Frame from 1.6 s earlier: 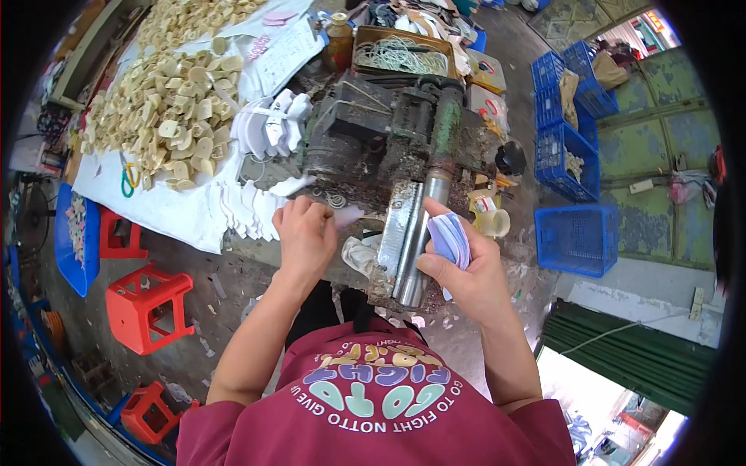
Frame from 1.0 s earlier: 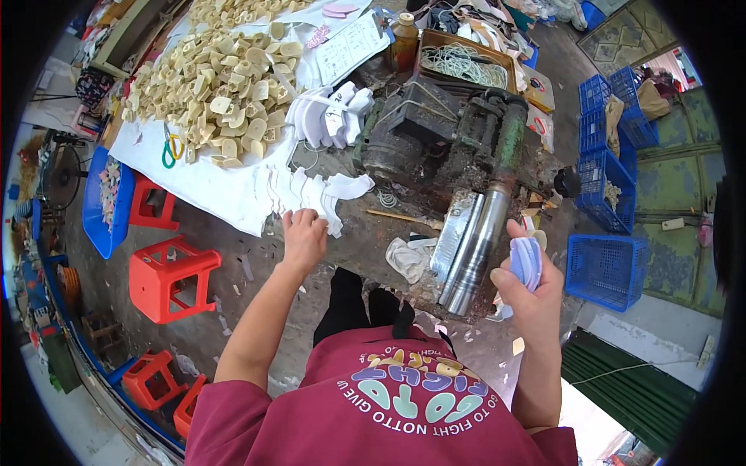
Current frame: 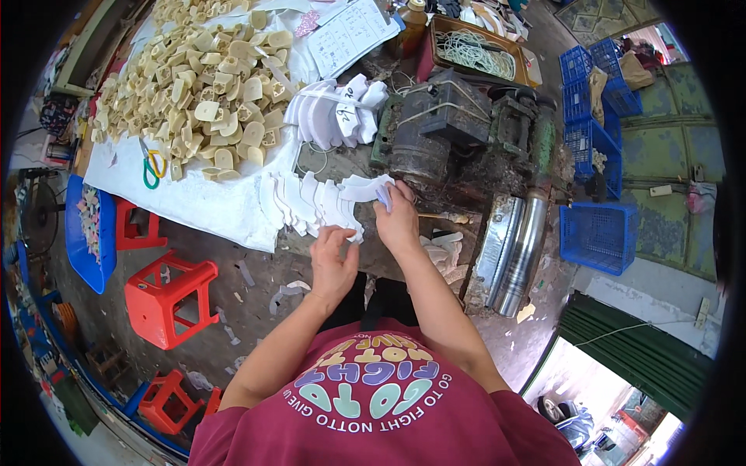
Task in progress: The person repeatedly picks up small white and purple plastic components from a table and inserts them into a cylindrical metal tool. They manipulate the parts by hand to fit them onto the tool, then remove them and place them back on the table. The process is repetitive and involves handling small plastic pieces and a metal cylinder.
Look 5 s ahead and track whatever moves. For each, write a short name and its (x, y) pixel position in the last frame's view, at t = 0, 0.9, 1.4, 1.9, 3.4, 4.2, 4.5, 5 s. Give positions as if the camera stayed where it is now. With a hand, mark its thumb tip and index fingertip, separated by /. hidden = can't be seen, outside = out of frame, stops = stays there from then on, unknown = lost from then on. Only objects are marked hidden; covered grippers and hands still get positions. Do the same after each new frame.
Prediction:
stack of white and purple curved pieces: (384, 195) (373, 271) (396, 277) (566, 261) (529, 265) (574, 241) (547, 234) (564, 234)
single white and purple curved piece: hidden hidden hidden hidden hidden (546, 251) (488, 236) (290, 200)
left hand: (354, 247)/(352, 233) (352, 224)/(351, 219) (387, 277)/(385, 280) (520, 292)/(521, 283) (524, 285)/(519, 279) (502, 264)/(503, 249) (481, 248)/(480, 240) (310, 222)/(312, 214)
right hand: (379, 203)/(389, 185) (381, 242)/(369, 240) (372, 295)/(380, 249) (541, 279)/(547, 219) (501, 293)/(507, 226) (558, 253)/(564, 219) (534, 241)/(539, 213) (547, 236)/(551, 209)

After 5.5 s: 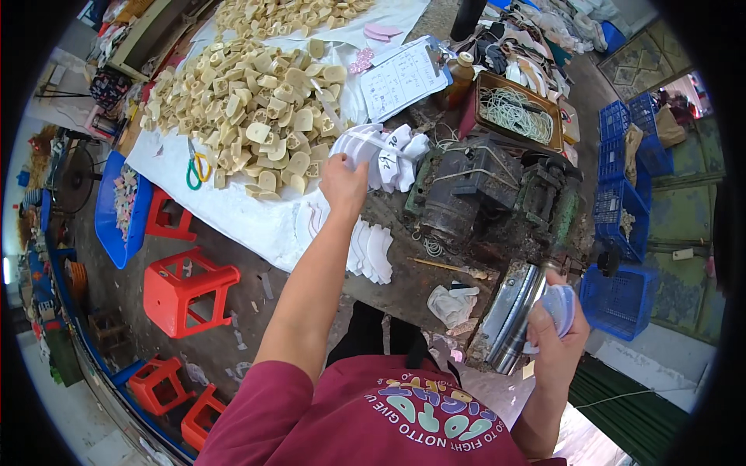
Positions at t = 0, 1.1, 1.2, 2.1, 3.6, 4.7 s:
stack of white and purple curved pieces: (556, 310) (528, 296) (537, 303) (551, 322) (546, 314) (554, 349)
left hand: (361, 162)/(342, 157) (491, 337)/(509, 318) (501, 348)/(520, 332) (528, 338)/(526, 338) (459, 420)/(447, 414) (531, 369)/(528, 368)
right hand: (536, 309)/(548, 278) (512, 303)/(516, 253) (530, 307)/(528, 255) (507, 350)/(530, 282) (583, 281)/(573, 254) (513, 395)/(539, 297)

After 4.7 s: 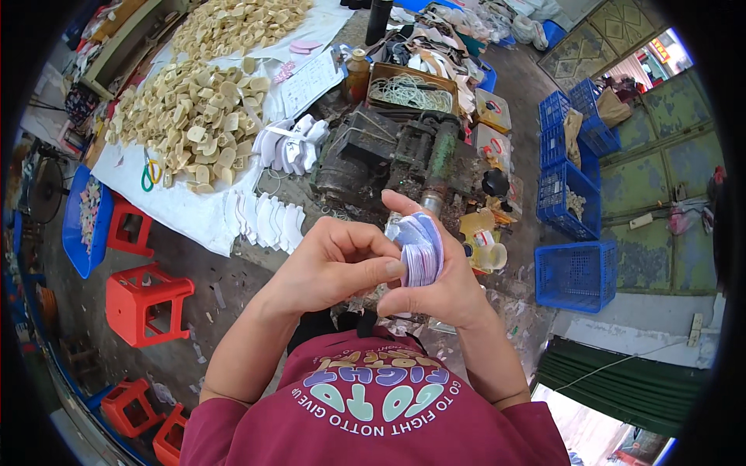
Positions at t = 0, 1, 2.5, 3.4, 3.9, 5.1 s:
stack of white and purple curved pieces: (418, 248) (484, 247) (450, 254) (467, 261) (479, 254) (489, 266)
left hand: (396, 271)/(395, 273) (381, 244)/(378, 237) (436, 272)/(432, 274) (390, 259)/(391, 241) (252, 221)/(250, 215) (393, 258)/(395, 237)
right hand: (380, 300)/(389, 200) (470, 257)/(462, 230) (415, 302)/(416, 223) (456, 281)/(444, 251) (477, 262)/(466, 215) (478, 294)/(460, 266)

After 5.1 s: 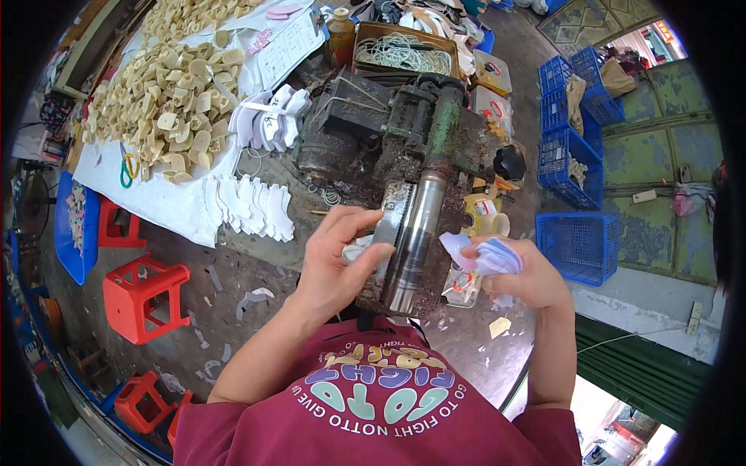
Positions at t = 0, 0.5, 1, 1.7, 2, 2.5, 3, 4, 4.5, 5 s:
stack of white and purple curved pieces: (498, 256) (501, 247) (455, 230) (502, 265) (488, 256) (501, 246) (445, 227) (491, 255) (496, 249) (446, 240)
single white and purple curved piece: (458, 248) (325, 215) hidden hidden hidden hidden hidden hidden hidden hidden
single white and purple curved piece: hidden hidden hidden (408, 246) (450, 256) (274, 194) hidden hidden hidden hidden
single white and purple curved piece: hidden hidden hidden hidden hidden hidden hidden (452, 256) (308, 205) hidden
left hand: (387, 250)/(389, 226) (290, 208)/(290, 208) (257, 218)/(250, 200) (389, 245)/(394, 243) (373, 247)/(372, 227) (252, 197)/(252, 198) (267, 210)/(261, 198) (381, 250)/(378, 229) (290, 203)/(286, 201) (333, 238)/(331, 224)
right hand: (485, 289)/(464, 254) (488, 255)/(472, 218) (418, 269)/(430, 194) (486, 278)/(471, 238) (478, 287)/(461, 255) (487, 261)/(471, 221) (410, 268)/(420, 193) (479, 284)/(462, 252) (480, 263)/(462, 227) (414, 277)/(420, 211)

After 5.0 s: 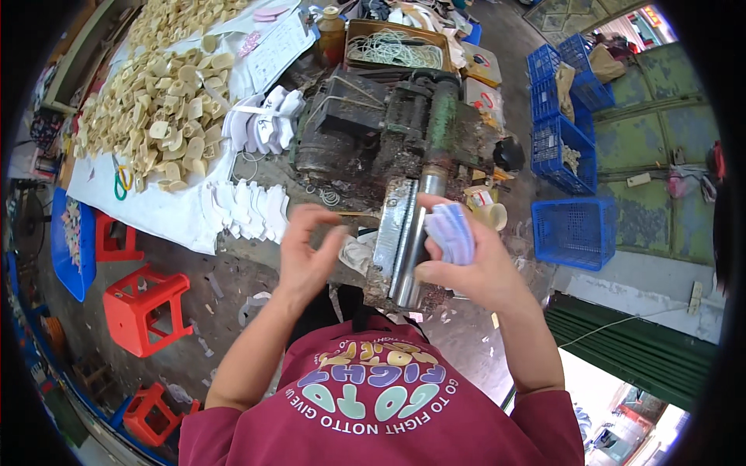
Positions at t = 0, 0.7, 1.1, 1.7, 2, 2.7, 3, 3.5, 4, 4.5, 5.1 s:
stack of white and purple curved pieces: (451, 234) (512, 265) (474, 245) (479, 239) (457, 231) (515, 254) (492, 249) (502, 241) (453, 230) (522, 217) (467, 241)
single white and purple curved piece: hidden (424, 251) (443, 247) hidden hidden hidden hidden hidden hidden hidden hidden
single white and purple curved piece: hidden hidden hidden hidden hidden (421, 250) (456, 248) (278, 193) hidden hidden hidden
single white and purple curved piece: hidden hidden hidden hidden hidden hidden hidden hidden hidden (430, 252) (397, 234)
left hand: (336, 238)/(333, 225) (410, 257)/(413, 257) (385, 244)/(384, 223) (266, 224)/(267, 215) (310, 237)/(315, 219) (406, 247)/(410, 246) (386, 242)/(382, 219) (260, 199)/(257, 199) (329, 230)/(327, 219) (400, 245)/(403, 248) (385, 242)/(383, 226)
right hand: (422, 273)/(423, 207) (498, 276)/(479, 231) (468, 272)/(451, 249) (485, 250)/(445, 209) (428, 274)/(425, 202) (494, 272)/(482, 230) (483, 275)/(464, 249) (505, 235)/(469, 208) (423, 274)/(422, 197) (489, 231)/(479, 199) (458, 266)/(444, 248)

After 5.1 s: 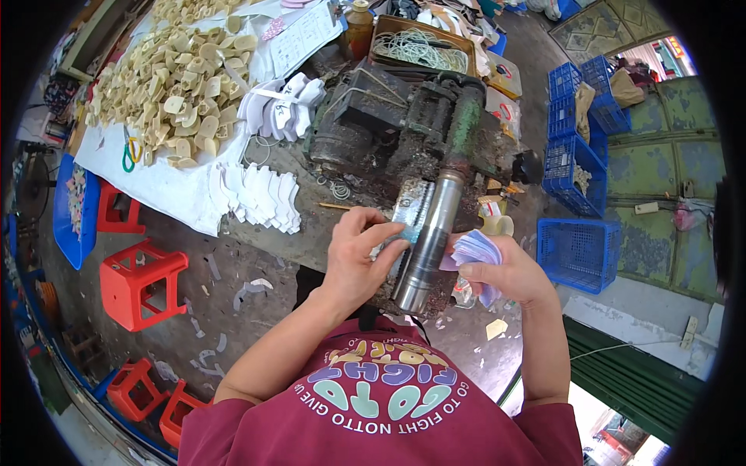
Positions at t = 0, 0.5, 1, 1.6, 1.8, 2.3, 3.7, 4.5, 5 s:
stack of white and purple curved pieces: (477, 250) (503, 255) (498, 239) (471, 229) (403, 209) (438, 211) (431, 220) (434, 219) (422, 225)
small stack of lilac curved pieces: hidden hidden (253, 109) (263, 128) (338, 177) hidden hidden hidden hidden
single white and purple curved piece: (408, 235) (219, 178) hidden hidden hidden hidden hidden hidden hidden
left hand: (395, 243)/(394, 226) (243, 195)/(242, 193) (255, 123)/(243, 117) (269, 149)/(264, 150) (326, 205)/(314, 193) (381, 277)/(386, 252) (395, 235)/(391, 240) (391, 237)/(396, 243) (384, 235)/(384, 245)
right hand: (465, 274)/(453, 255) (503, 249)/(477, 229) (497, 242)/(473, 211) (462, 210)/(448, 187) (398, 179)/(388, 167) (409, 226)/(410, 165) (380, 250)/(403, 190) (381, 264)/(403, 181) (372, 261)/(401, 183)

